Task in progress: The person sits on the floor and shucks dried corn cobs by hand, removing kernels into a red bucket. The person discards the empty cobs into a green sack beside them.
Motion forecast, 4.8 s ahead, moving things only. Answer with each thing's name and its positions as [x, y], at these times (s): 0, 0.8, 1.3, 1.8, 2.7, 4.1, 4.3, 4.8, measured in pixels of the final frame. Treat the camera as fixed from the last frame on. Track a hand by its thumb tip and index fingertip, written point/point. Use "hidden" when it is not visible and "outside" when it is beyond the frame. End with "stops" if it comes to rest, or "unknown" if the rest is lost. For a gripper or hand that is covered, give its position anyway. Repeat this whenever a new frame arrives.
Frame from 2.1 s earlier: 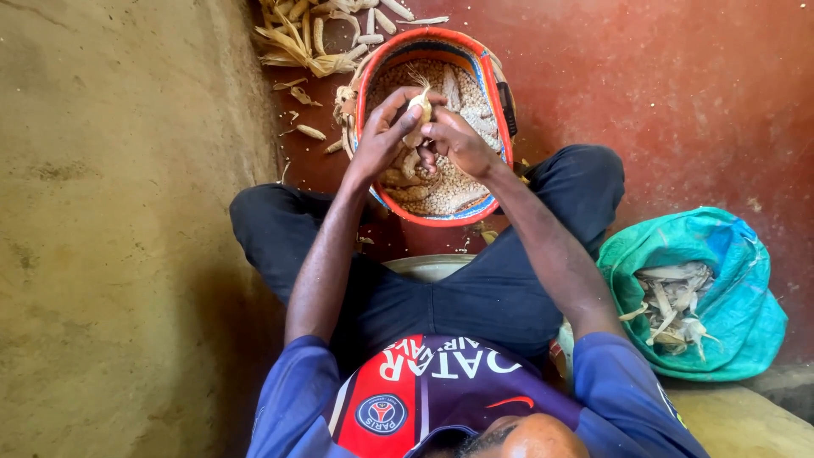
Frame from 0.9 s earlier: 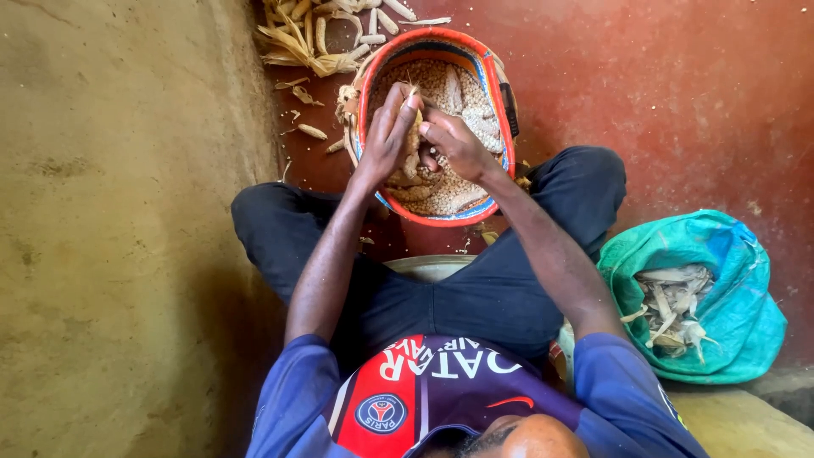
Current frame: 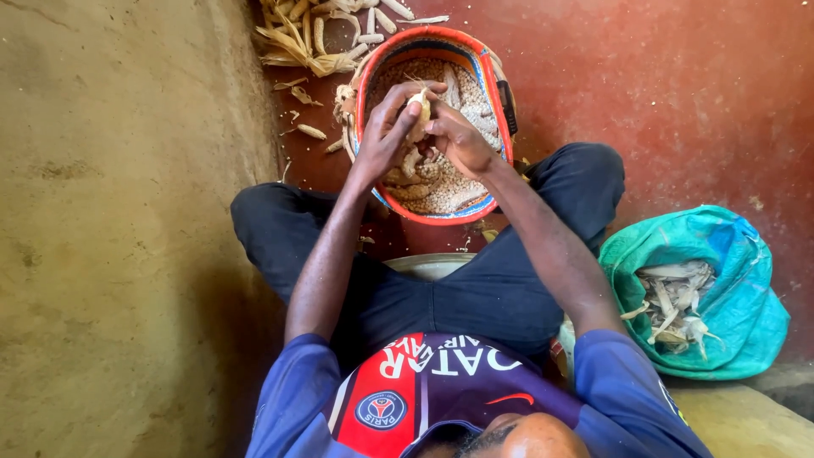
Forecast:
left hand: [419, 106]/[438, 92] [417, 104]/[439, 94] [423, 106]/[441, 97] [426, 109]/[440, 100] [422, 107]/[435, 115] stops
right hand: [423, 125]/[406, 99] [423, 125]/[414, 122] [422, 131]/[407, 114] [422, 131]/[413, 117] [422, 129]/[412, 120] [425, 137]/[412, 127] [422, 134]/[410, 119] [419, 136]/[416, 124]

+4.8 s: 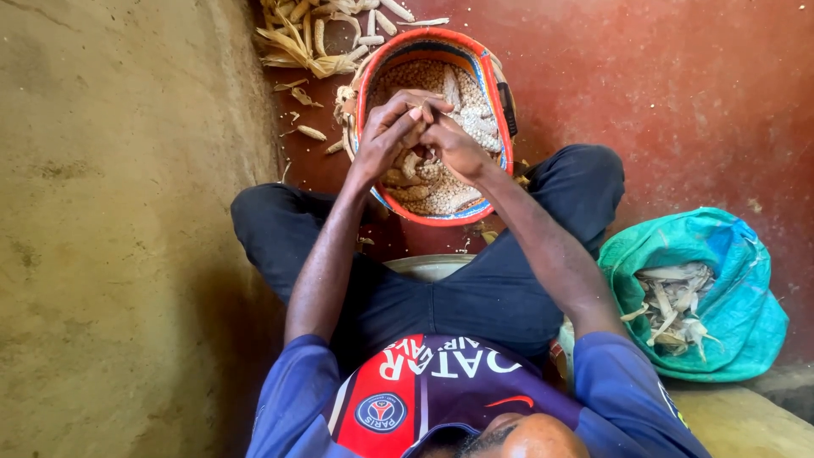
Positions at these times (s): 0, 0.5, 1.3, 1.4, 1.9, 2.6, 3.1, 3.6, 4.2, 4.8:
left hand: [420, 109]/[433, 119] [428, 109]/[438, 119] [425, 106]/[437, 114] [424, 103]/[436, 111] [416, 102]/[423, 113] [404, 95]/[419, 103] [406, 103]/[414, 100] [404, 100]/[413, 107] [416, 105]/[420, 92] [403, 105]/[399, 85]
right hand: [419, 136]/[416, 124] [422, 135]/[413, 127] [422, 131]/[413, 124] [421, 130]/[410, 123] [424, 114]/[417, 133] [423, 110]/[404, 110] [419, 123]/[406, 88] [419, 121]/[403, 90] [426, 107]/[407, 92] [421, 122]/[405, 96]

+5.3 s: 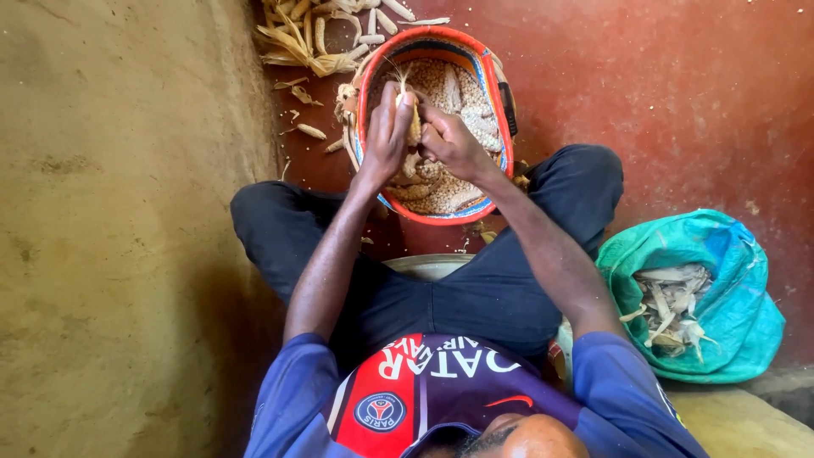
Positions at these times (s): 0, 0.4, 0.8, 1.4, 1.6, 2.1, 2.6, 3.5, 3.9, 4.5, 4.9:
left hand: [408, 97]/[413, 107] [400, 91]/[410, 99] [406, 94]/[411, 104] [402, 90]/[408, 102] [399, 94]/[391, 77] [404, 91]/[409, 104] [407, 92]/[418, 111] [393, 89]/[415, 106] [394, 87]/[414, 100] [393, 87]/[415, 99] [389, 89]/[407, 104]
right hand: [418, 127]/[398, 109] [416, 132]/[393, 104] [416, 137]/[403, 90] [416, 132]/[394, 106] [419, 132]/[401, 93] [415, 136]/[392, 113] [420, 135]/[402, 125] [409, 142]/[394, 121] [408, 144]/[395, 103] [412, 140]/[391, 121] [407, 146]/[401, 134]

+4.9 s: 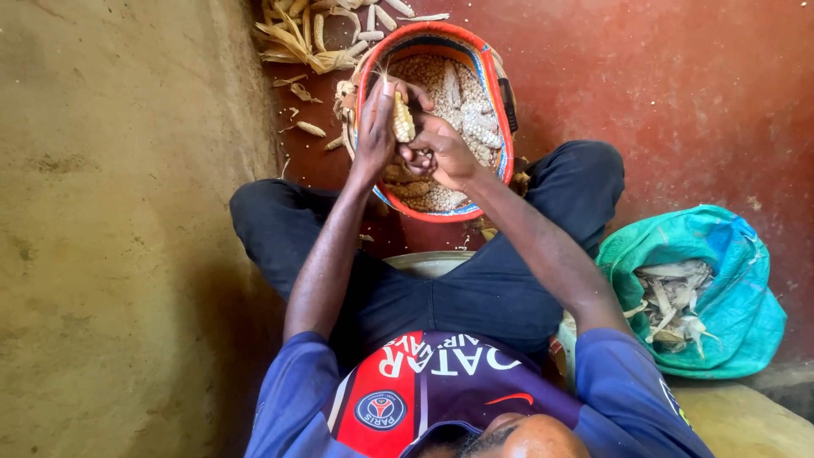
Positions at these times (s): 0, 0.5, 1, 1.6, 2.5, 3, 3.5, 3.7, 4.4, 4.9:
small pale dried corn cob: [402, 114] [401, 115] [407, 119] [406, 121] [413, 121] [417, 124] [427, 107] [426, 107] [421, 108] [432, 108]
left hand: [388, 86]/[406, 100] [392, 85]/[409, 98] [406, 90]/[425, 101] [403, 89]/[425, 103] [407, 97]/[434, 98] [409, 95]/[439, 95] [435, 111]/[444, 85] [432, 110]/[437, 85] [416, 98]/[441, 78] [449, 137]/[440, 74]
right hand: [407, 143]/[400, 131] [405, 146]/[394, 131] [411, 130]/[403, 134] [410, 132]/[398, 128] [420, 112]/[402, 86] [423, 112]/[413, 129] [438, 101]/[438, 122] [437, 102]/[433, 124] [431, 103]/[414, 109] [444, 91]/[428, 109]

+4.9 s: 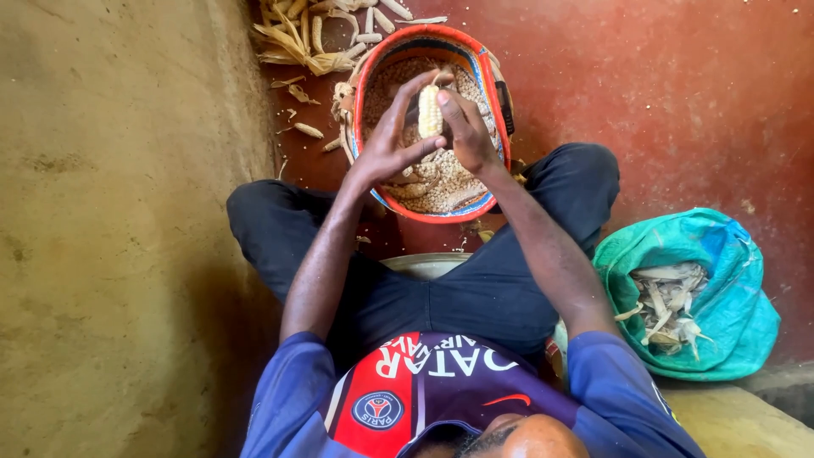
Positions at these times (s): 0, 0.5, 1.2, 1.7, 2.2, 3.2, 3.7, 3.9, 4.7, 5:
small pale dried corn cob: [430, 111] [434, 113] [430, 106] [418, 98] [420, 103] [418, 128] [415, 122] [410, 119] [385, 119] [387, 126]
left hand: [446, 140]/[437, 76] [453, 145]/[435, 83] [449, 134]/[425, 77] [419, 105]/[414, 76] [420, 105]/[423, 73] [423, 133]/[430, 125] [418, 121]/[421, 108] [409, 114]/[415, 105] [388, 116]/[392, 106] [410, 128]/[405, 120]
right hand: [441, 94]/[426, 111] [446, 94]/[433, 110] [445, 91]/[428, 107] [439, 99]/[416, 95] [441, 97]/[423, 117] [423, 124]/[415, 141] [428, 121]/[418, 125] [417, 126]/[417, 118] [428, 117]/[426, 123] [425, 117]/[421, 125]

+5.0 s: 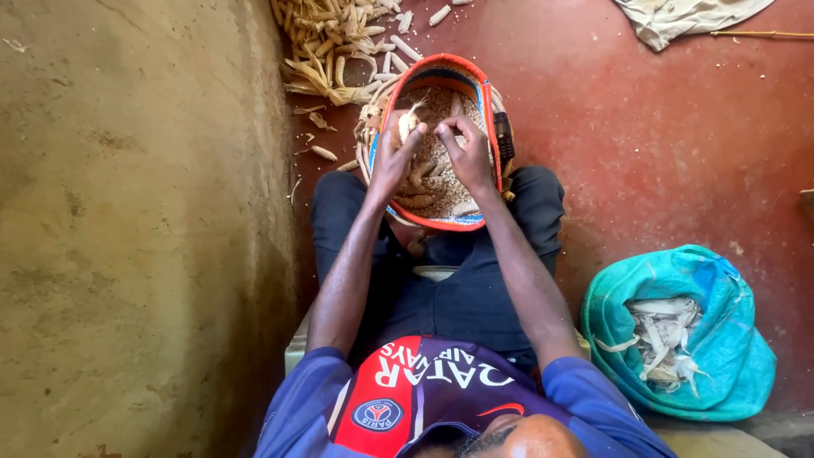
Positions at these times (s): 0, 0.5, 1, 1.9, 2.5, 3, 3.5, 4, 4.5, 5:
small pale dried corn cob: [408, 127] [412, 130] [420, 136] [424, 139] stops
left hand: [428, 129]/[423, 124] [428, 127]/[424, 125] [427, 139]/[432, 135] [431, 140]/[437, 132] [433, 140]/[435, 141] [424, 116]/[431, 121] [422, 124]/[430, 128] stops
right hand: [440, 123]/[436, 130] [436, 128]/[432, 132] [433, 130]/[429, 136] [431, 137]/[429, 136] [430, 141]/[429, 141] [430, 140]/[417, 136] [426, 136]/[421, 153] [421, 139]/[416, 141] [438, 137]/[431, 150] [433, 140]/[424, 152]

